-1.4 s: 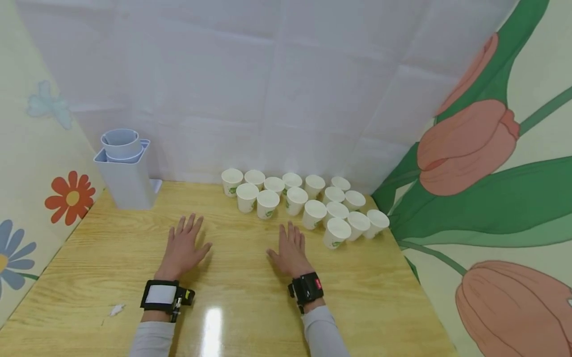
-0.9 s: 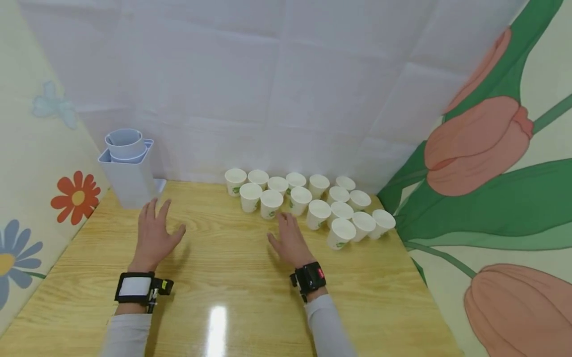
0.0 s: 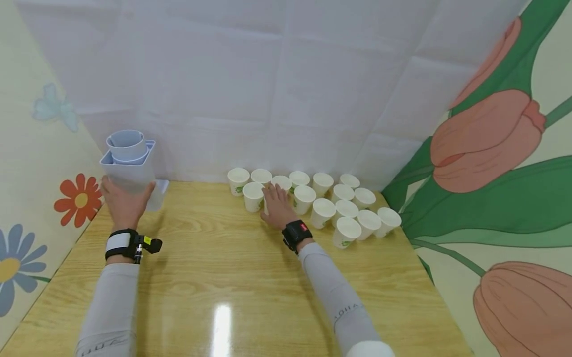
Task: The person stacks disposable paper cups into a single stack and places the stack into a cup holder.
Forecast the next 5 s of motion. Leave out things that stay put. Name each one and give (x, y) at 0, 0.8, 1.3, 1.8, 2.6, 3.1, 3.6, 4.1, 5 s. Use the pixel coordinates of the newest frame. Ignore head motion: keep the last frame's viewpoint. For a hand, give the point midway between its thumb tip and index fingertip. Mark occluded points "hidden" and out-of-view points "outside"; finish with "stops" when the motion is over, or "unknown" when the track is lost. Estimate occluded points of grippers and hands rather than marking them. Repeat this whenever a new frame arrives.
light blue plastic cup holder: (132, 174) (132, 173) (130, 177) (131, 197) (134, 227) stops
white paper cup with green logo: (267, 206) (269, 208) (269, 210) (261, 220) (229, 243) (230, 245) (236, 249) (236, 249) (238, 244)
left hand: (140, 177) (139, 171) (136, 174) (137, 195) (143, 228) (145, 230) (134, 259) (244, 244) (255, 239)
right hand: (274, 200) (276, 203) (277, 205) (265, 212) (234, 239) (236, 241) (238, 228) (258, 202) (257, 194)

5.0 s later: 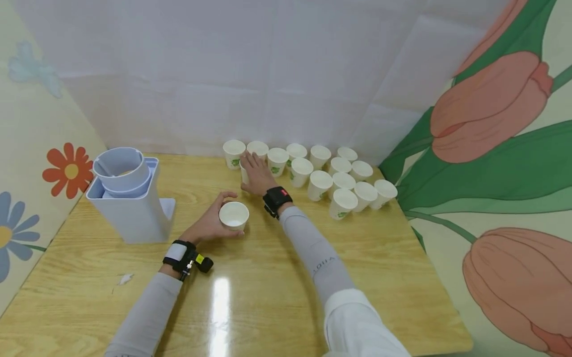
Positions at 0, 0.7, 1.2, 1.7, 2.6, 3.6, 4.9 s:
white paper cup with green logo: (246, 173) (251, 179) (256, 189) (258, 189) (245, 191) (237, 209) (230, 218)
right hand: (253, 169) (259, 175) (262, 182) (264, 181) (253, 181) (241, 201) (232, 216)

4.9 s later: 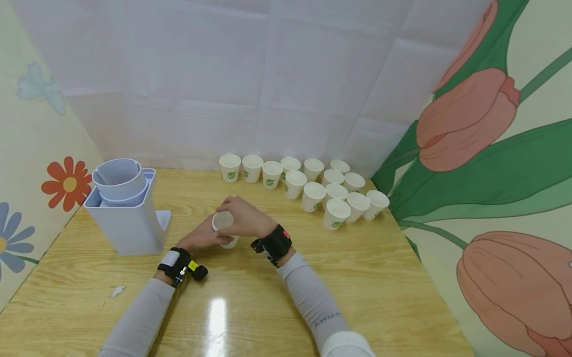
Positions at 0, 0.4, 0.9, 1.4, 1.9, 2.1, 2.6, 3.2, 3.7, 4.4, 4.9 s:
right hand: (227, 224) (226, 225) (227, 217) (233, 178) (234, 166) (233, 167) (234, 171) (234, 171) (234, 169) stops

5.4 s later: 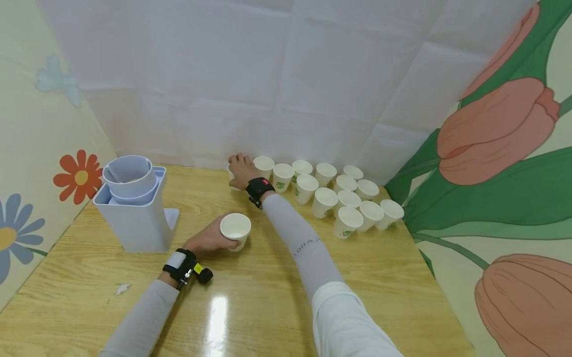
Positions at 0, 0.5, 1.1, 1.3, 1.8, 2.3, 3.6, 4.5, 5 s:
white paper cup with green logo: (232, 175) (240, 178) (249, 192) (250, 193) (249, 193) (245, 210) (236, 225) (233, 228) (233, 231)
right hand: (242, 171) (248, 172) (258, 188) (260, 190) (260, 189) (252, 205) (239, 221) (235, 226) (236, 228)

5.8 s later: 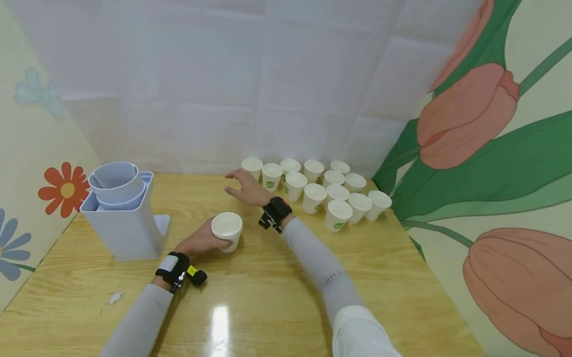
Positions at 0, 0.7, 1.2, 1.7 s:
right hand: (237, 182) (257, 163) (255, 164) (254, 167)

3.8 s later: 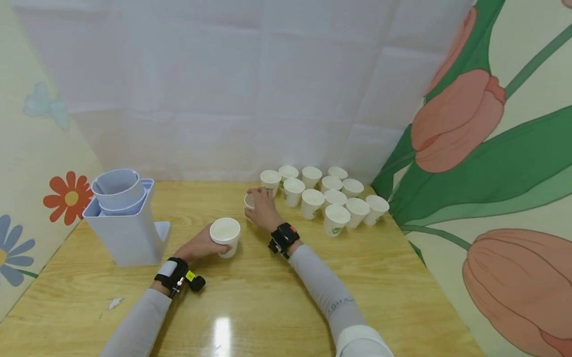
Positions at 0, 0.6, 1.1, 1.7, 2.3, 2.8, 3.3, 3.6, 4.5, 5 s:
white paper cup with green logo: (250, 206) (246, 217) (243, 200) (229, 212) (225, 224) (223, 227) (222, 231) stops
right hand: (258, 201) (252, 209) (249, 190) (235, 204) (228, 222) (225, 225) (224, 229) (224, 232) (243, 194) (265, 177)

